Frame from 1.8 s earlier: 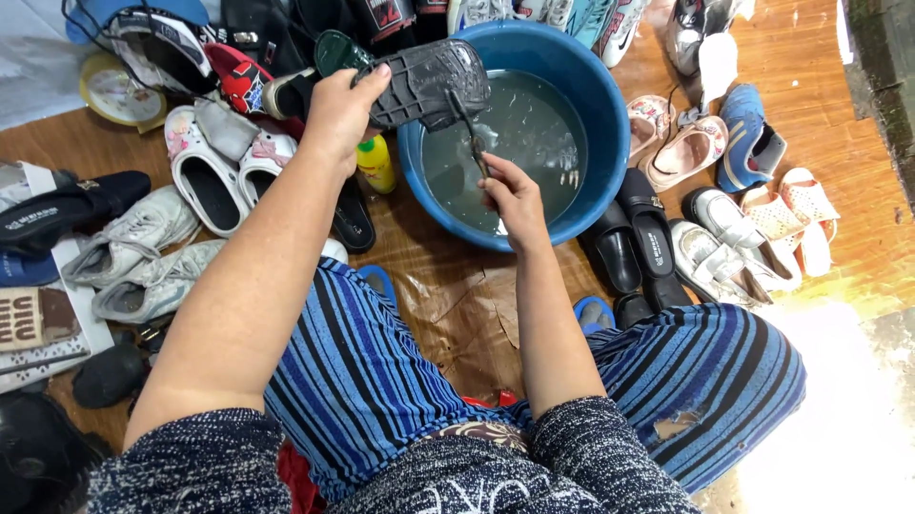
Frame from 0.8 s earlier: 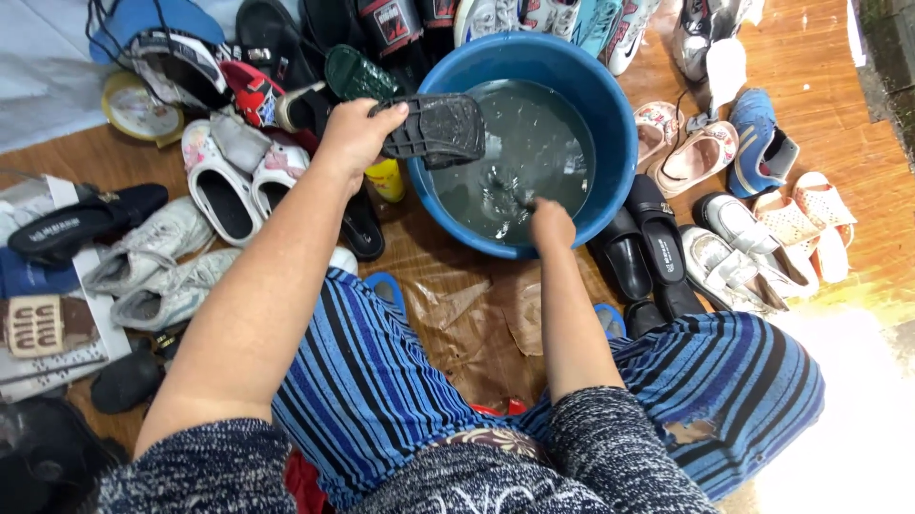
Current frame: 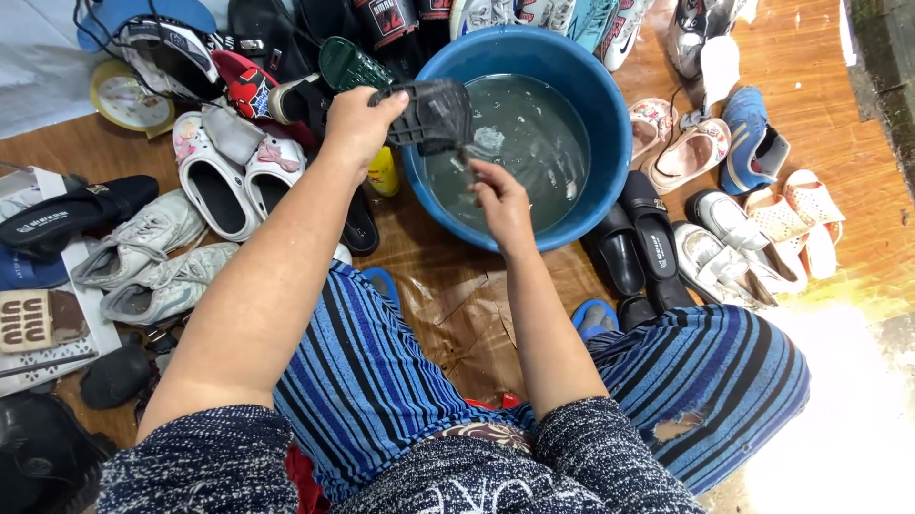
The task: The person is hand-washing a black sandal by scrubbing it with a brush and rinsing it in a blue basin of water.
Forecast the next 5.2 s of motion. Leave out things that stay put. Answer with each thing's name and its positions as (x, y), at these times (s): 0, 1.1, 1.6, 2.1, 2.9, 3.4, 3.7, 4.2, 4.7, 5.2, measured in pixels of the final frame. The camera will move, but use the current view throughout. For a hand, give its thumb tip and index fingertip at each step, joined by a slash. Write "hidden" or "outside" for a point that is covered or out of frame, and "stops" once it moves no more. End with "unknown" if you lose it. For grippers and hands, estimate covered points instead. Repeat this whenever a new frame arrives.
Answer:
black slide sandal: (423, 114) (422, 97) (434, 111) (438, 120) (437, 107) (426, 99) (427, 107) (431, 105) (466, 115) (458, 128)
toothbrush: (466, 157) (485, 150) (479, 151) (494, 155) (514, 160) (459, 145) (473, 154) (494, 169) stops
left hand: (397, 101)/(392, 120) (388, 84)/(393, 101) (403, 94)/(407, 112) (412, 106)/(409, 120) (398, 91)/(403, 107) (386, 80)/(396, 99) (392, 89)/(402, 94) (398, 102)/(392, 88) (433, 168)/(413, 118) (441, 127)/(418, 126)
right hand: (480, 189)/(472, 164) (503, 186)/(497, 163) (492, 183)/(489, 158) (502, 180)/(498, 156) (517, 192)/(512, 173) (469, 190)/(466, 161) (479, 189)/(478, 164) (503, 198)/(497, 180) (508, 183)/(502, 165) (508, 182)/(500, 163)

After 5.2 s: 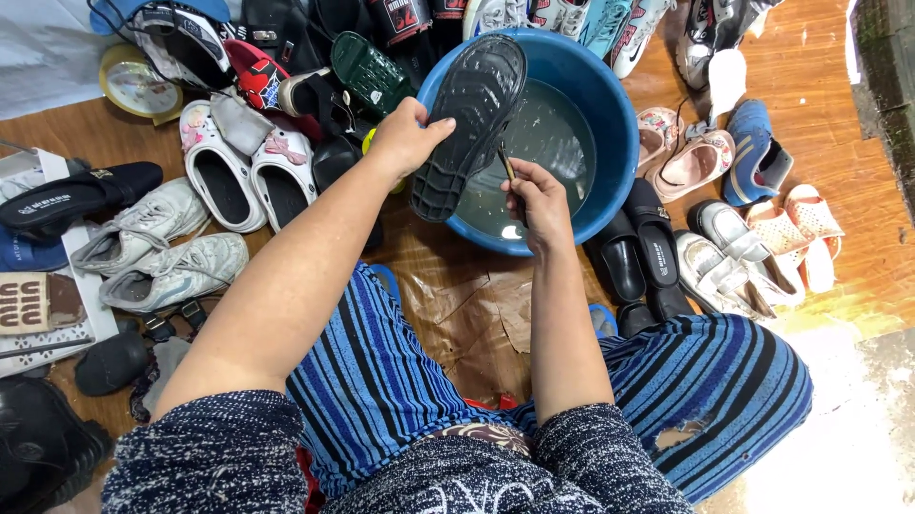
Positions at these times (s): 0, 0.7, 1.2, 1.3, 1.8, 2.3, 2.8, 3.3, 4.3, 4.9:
black slide sandal: (469, 126) (472, 130) (474, 137) (476, 137) (472, 142) (440, 120) (429, 103) (433, 98) (424, 88) (418, 79)
toothbrush: (508, 167) (513, 160) (511, 150) (511, 150) (506, 164) (530, 177) (503, 149) (508, 151) (501, 156) (490, 158)
left hand: (452, 124)/(428, 121) (456, 144)/(440, 111) (462, 152)/(454, 115) (464, 154)/(456, 121) (460, 143)/(459, 115) (415, 118)/(409, 104) (396, 108)/(390, 98) (397, 103)/(394, 91) (384, 70)/(381, 70) (379, 63)/(378, 61)
right hand: (517, 182)/(509, 162) (525, 179)/(514, 156) (525, 179)/(514, 154) (524, 178)/(513, 153) (517, 181)/(506, 160) (542, 200)/(540, 188) (518, 181)/(512, 160) (520, 183)/(515, 163) (508, 190)/(506, 170) (504, 193)/(499, 171)

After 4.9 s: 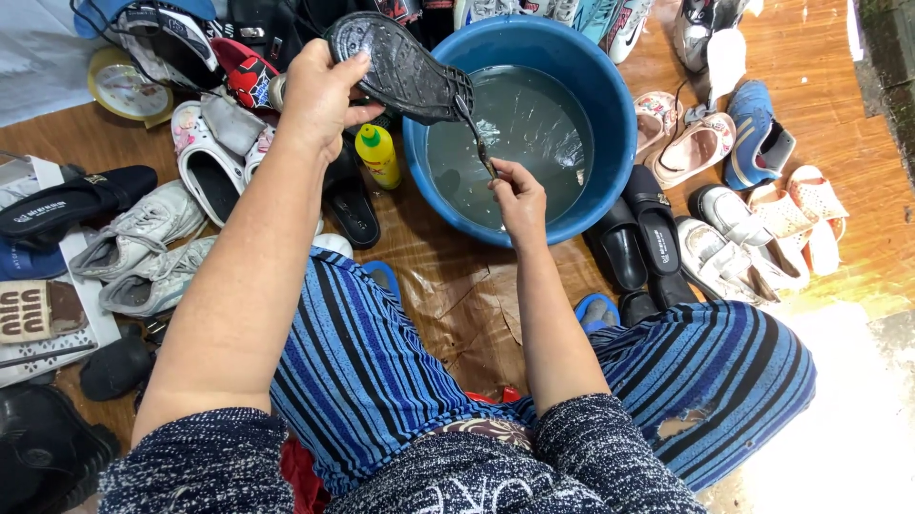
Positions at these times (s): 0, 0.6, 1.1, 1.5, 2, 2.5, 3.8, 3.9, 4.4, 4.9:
black slide sandal: (403, 71) (415, 80) (426, 86) (431, 95) (438, 84) (442, 73) (434, 108) (436, 110) (439, 130) (435, 138)
toothbrush: (482, 150) (498, 148) (508, 141) (509, 150) (507, 173) (497, 168) (452, 146) (468, 141) (471, 143) (485, 162)
left hand: (362, 56)/(361, 55) (367, 59)/(371, 53) (390, 81)/(385, 74) (394, 96)/(387, 92) (394, 79)/(393, 70) (402, 76)/(396, 72) (420, 109)/(406, 111) (421, 109)/(410, 108) (430, 120)/(418, 116) (430, 134)/(423, 126)
right hand: (498, 185)/(492, 163) (510, 184)/(506, 161) (515, 174)/(513, 150) (520, 181)/(513, 162) (518, 187)/(507, 172) (508, 176)/(496, 166) (457, 182)/(456, 151) (469, 178)/(473, 150) (475, 179)/(477, 157) (499, 187)/(492, 171)

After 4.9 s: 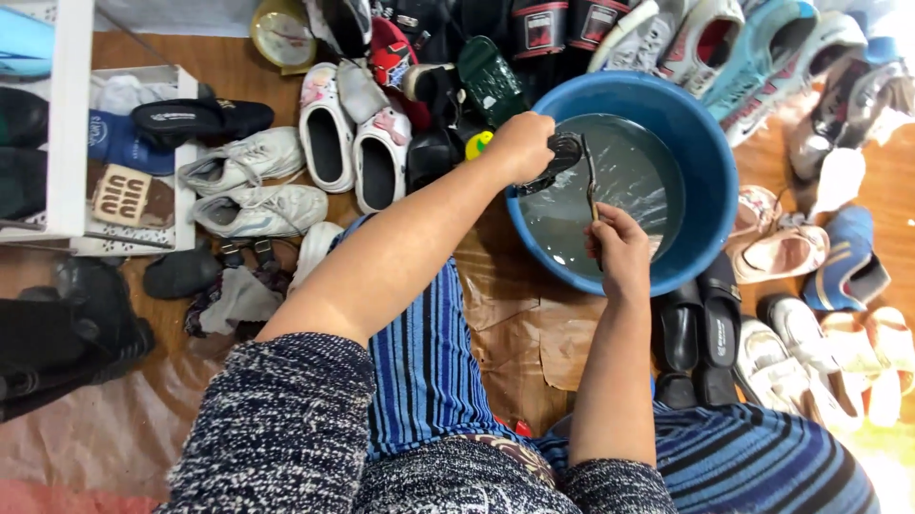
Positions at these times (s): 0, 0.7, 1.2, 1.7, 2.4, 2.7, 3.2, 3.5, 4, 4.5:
black slide sandal: (552, 160) (537, 172) (534, 173) (532, 179) (527, 175) (524, 166) stops
toothbrush: (592, 197) (580, 199) (578, 200) (569, 219) (569, 222) (566, 202) (542, 210) (533, 207) (542, 207) (542, 216)
left hand: (550, 155)/(544, 146) (535, 149)/(531, 150) (523, 147)/(524, 148) (506, 141)/(513, 144) (497, 147)/(506, 150) (495, 155)/(512, 155) (503, 157)/(509, 155) (507, 157)/(507, 155) (495, 146)/(498, 157) (506, 134)/(510, 134)
right hand: (597, 224)/(594, 207) (588, 226)/(582, 211) (587, 228)/(582, 212) (579, 241)/(572, 225) (581, 244)/(573, 227) (576, 232)/(573, 214) (533, 233)/(537, 218) (524, 229)/(529, 212) (531, 231)/(536, 214) (541, 233)/(543, 220)

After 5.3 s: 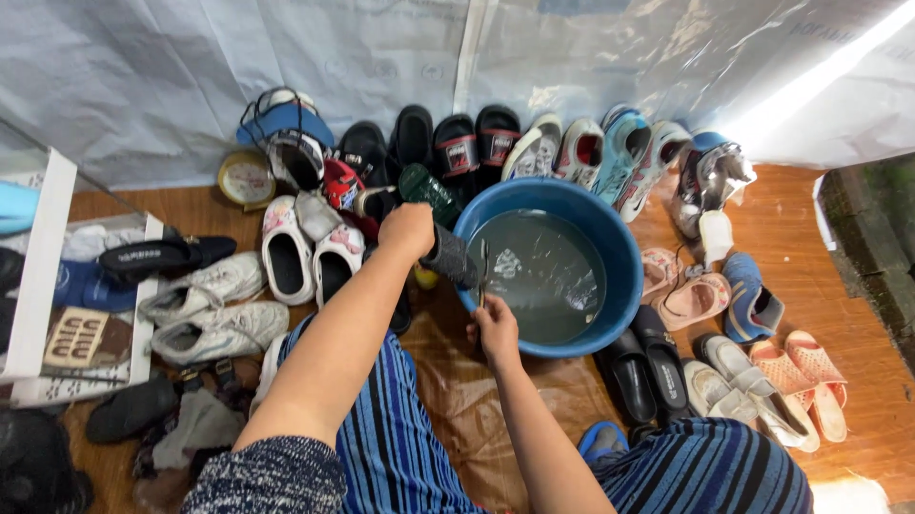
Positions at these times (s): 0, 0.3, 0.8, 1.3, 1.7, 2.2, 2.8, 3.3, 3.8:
toothbrush: (482, 291) (463, 301) (472, 297) (464, 284) (476, 280) (489, 288) (523, 296) (541, 290) (498, 265)
left hand: (421, 227)/(421, 226) (413, 226)/(412, 205) (411, 234)/(411, 225) (415, 231)/(417, 222) (416, 229)/(418, 218) (413, 229)/(418, 220) (404, 236)/(407, 230) (415, 229)/(418, 224) (424, 232)/(428, 229)
right hand: (480, 309)/(480, 300) (461, 321)/(464, 306) (470, 311)/(476, 298) (464, 309)/(466, 291) (475, 304)/(477, 288) (492, 306)/(493, 293) (529, 307)/(529, 306) (548, 305)/(548, 301) (508, 286)/(506, 274)

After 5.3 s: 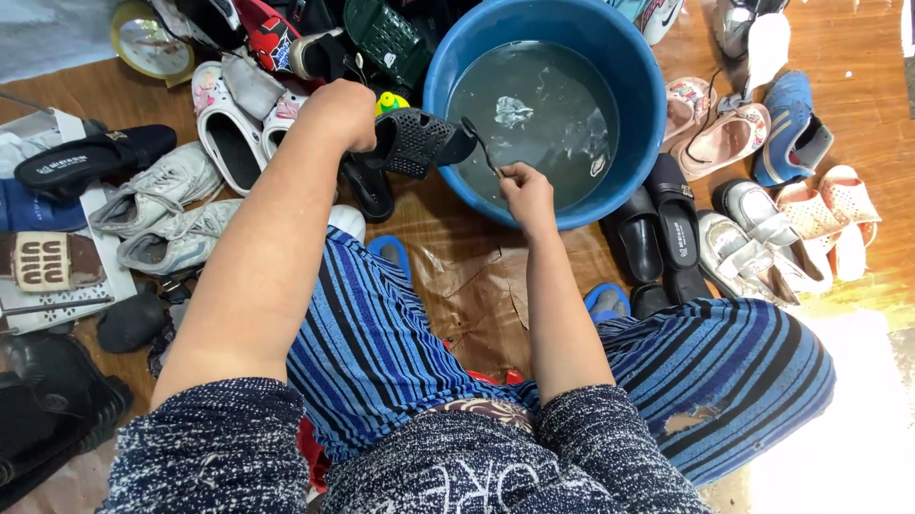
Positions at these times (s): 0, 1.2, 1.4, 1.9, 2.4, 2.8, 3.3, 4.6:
black slide sandal: (413, 141) (415, 133) (413, 133) (417, 133) (413, 132) (413, 123) (410, 118) (410, 115)
toothbrush: (492, 164) (443, 157) (459, 162) (430, 172) (440, 171) (426, 170) (455, 164) (451, 158)
left hand: (350, 140)/(349, 130) (372, 128)/(364, 113) (375, 126)/(365, 113) (382, 123)/(373, 92) (369, 119)/(369, 116) (366, 130)/(375, 127) (368, 137)/(378, 110) (373, 118)/(372, 116)
right hand: (507, 184)/(501, 176) (453, 185)/(450, 167) (465, 191)/(466, 176) (436, 196)/(437, 178) (446, 198)/(445, 186) (438, 200)/(433, 184) (463, 192)/(460, 180) (454, 191)/(455, 179)

